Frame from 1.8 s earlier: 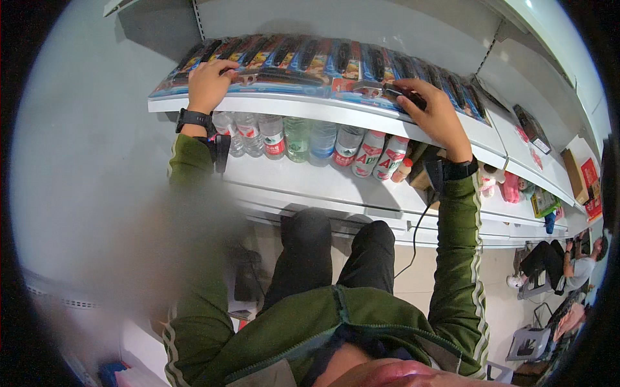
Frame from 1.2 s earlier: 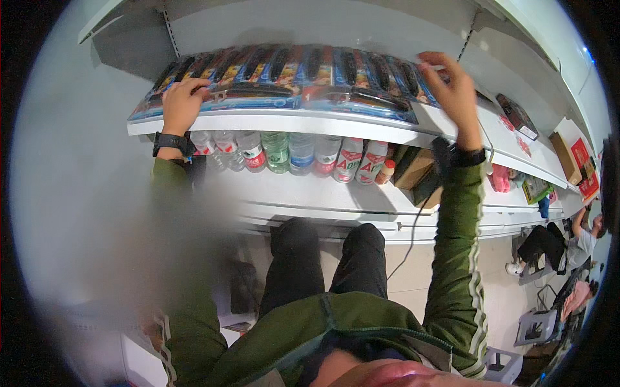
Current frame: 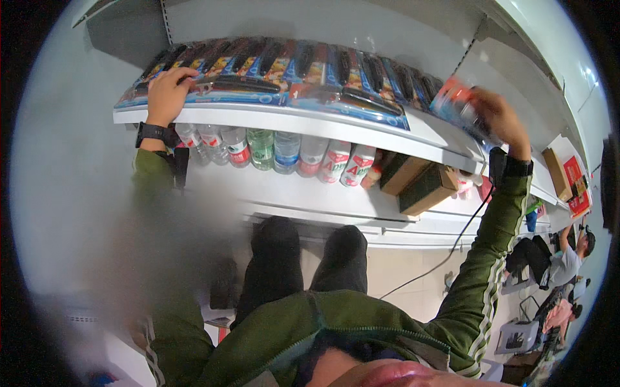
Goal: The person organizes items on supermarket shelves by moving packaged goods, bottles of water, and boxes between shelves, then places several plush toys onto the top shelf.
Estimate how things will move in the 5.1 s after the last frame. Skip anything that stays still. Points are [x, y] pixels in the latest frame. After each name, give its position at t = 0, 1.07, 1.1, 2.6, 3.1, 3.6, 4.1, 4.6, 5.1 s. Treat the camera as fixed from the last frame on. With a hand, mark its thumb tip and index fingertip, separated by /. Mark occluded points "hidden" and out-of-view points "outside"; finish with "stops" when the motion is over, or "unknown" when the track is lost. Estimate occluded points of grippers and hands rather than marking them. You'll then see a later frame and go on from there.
knife in blue blister pack: [467, 111] [439, 130] stops
white plush in pink checked dress: [463, 189] [463, 189] [463, 189] [463, 189] [463, 189] [463, 189] [467, 181] [464, 176] [487, 206]
right hand: [475, 102]/[469, 91] [454, 139]/[445, 119] [455, 139]/[446, 119] unknown

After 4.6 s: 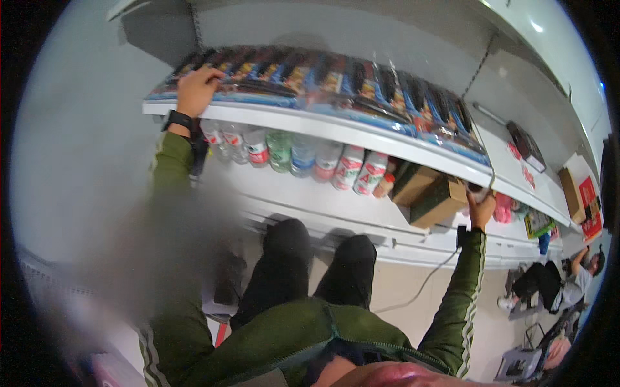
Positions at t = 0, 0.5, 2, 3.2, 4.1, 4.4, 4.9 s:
white plush in pink checked dress: [478, 193] [496, 220] outside hidden hidden hidden hidden
right hand: [467, 193]/[485, 184] [485, 234]/[511, 232] outside [521, 207]/[519, 208] [466, 172]/[477, 164] [480, 179]/[490, 172] [493, 217]/[497, 211]

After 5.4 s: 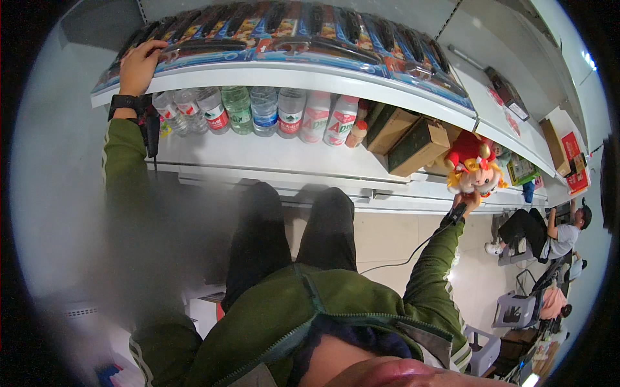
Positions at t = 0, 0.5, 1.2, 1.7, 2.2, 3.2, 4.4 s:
red and gold plush doll: [473, 166] [479, 196] [538, 249] hidden hidden hidden hidden
pale yellow and white plush: [451, 134] [456, 161] [535, 169] hidden hidden hidden hidden
right hand: [476, 187]/[475, 181] [471, 214]/[472, 204] [548, 239]/[563, 259] unknown

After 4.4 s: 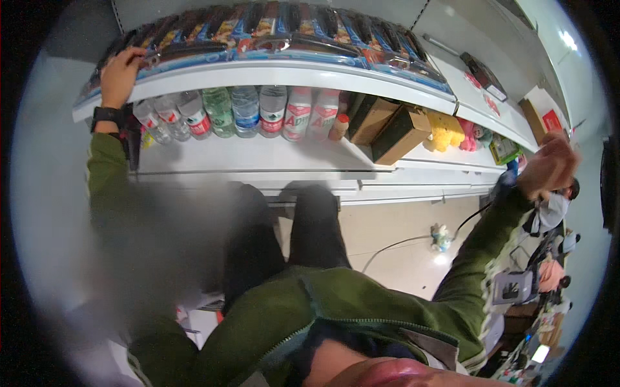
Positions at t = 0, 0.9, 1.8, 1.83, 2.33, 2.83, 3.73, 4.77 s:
golden yellow plush: [444, 132] [449, 136] hidden hidden outside hidden hidden outside
pink plush: [468, 135] [468, 135] [468, 135] [468, 135] [468, 135] [468, 135] hidden [464, 149]
left hand: [135, 56]/[139, 50] [131, 63]/[135, 55] [139, 61]/[141, 55] [139, 60]/[141, 55] [140, 58]/[142, 53] [130, 60]/[134, 54] [110, 73]/[116, 66] [141, 51]/[143, 47]
right hand: [565, 151]/[559, 136] [460, 137]/[464, 136] unknown

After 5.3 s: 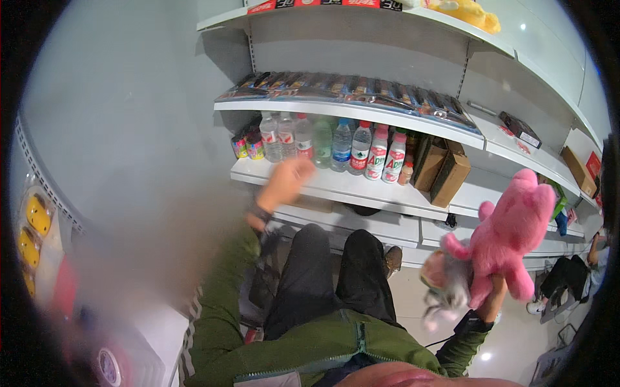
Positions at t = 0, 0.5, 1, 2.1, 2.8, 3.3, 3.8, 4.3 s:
pink plush: [506, 235] [346, 265] [263, 219] outside outside outside outside outside
grey rabbit plush in mint skirt: [448, 285] [341, 326] [328, 204] [200, 14] outside [266, 4] stops
left hand: [312, 168]/[310, 168] [338, 259]/[353, 274] [272, 172]/[295, 181] [177, 12]/[188, 8] outside outside outside outside
right hand: [486, 267]/[486, 248] [351, 279]/[326, 265] [318, 197]/[311, 203] outside outside outside outside outside

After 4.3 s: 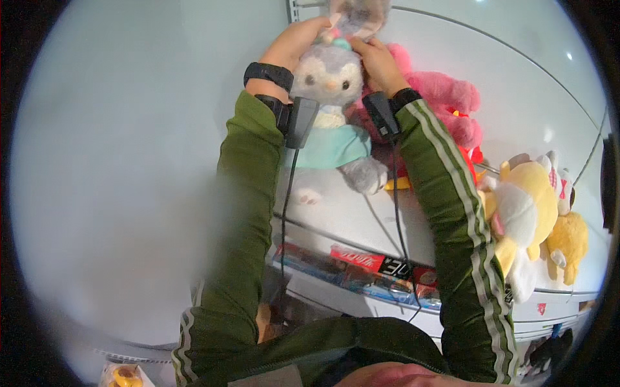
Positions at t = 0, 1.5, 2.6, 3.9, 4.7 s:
grey rabbit plush in mint skirt: [331, 118] [318, 124] [325, 131] [326, 140] [330, 145]
left hand: [332, 25]/[335, 35] [285, 41]/[284, 37] [315, 56]/[318, 54] [332, 55]/[317, 54] [363, 66]/[340, 58]
right hand: [347, 35]/[343, 36] [362, 15]/outside [376, 18]/[387, 13] [344, 18]/outside [329, 52]/[320, 33]

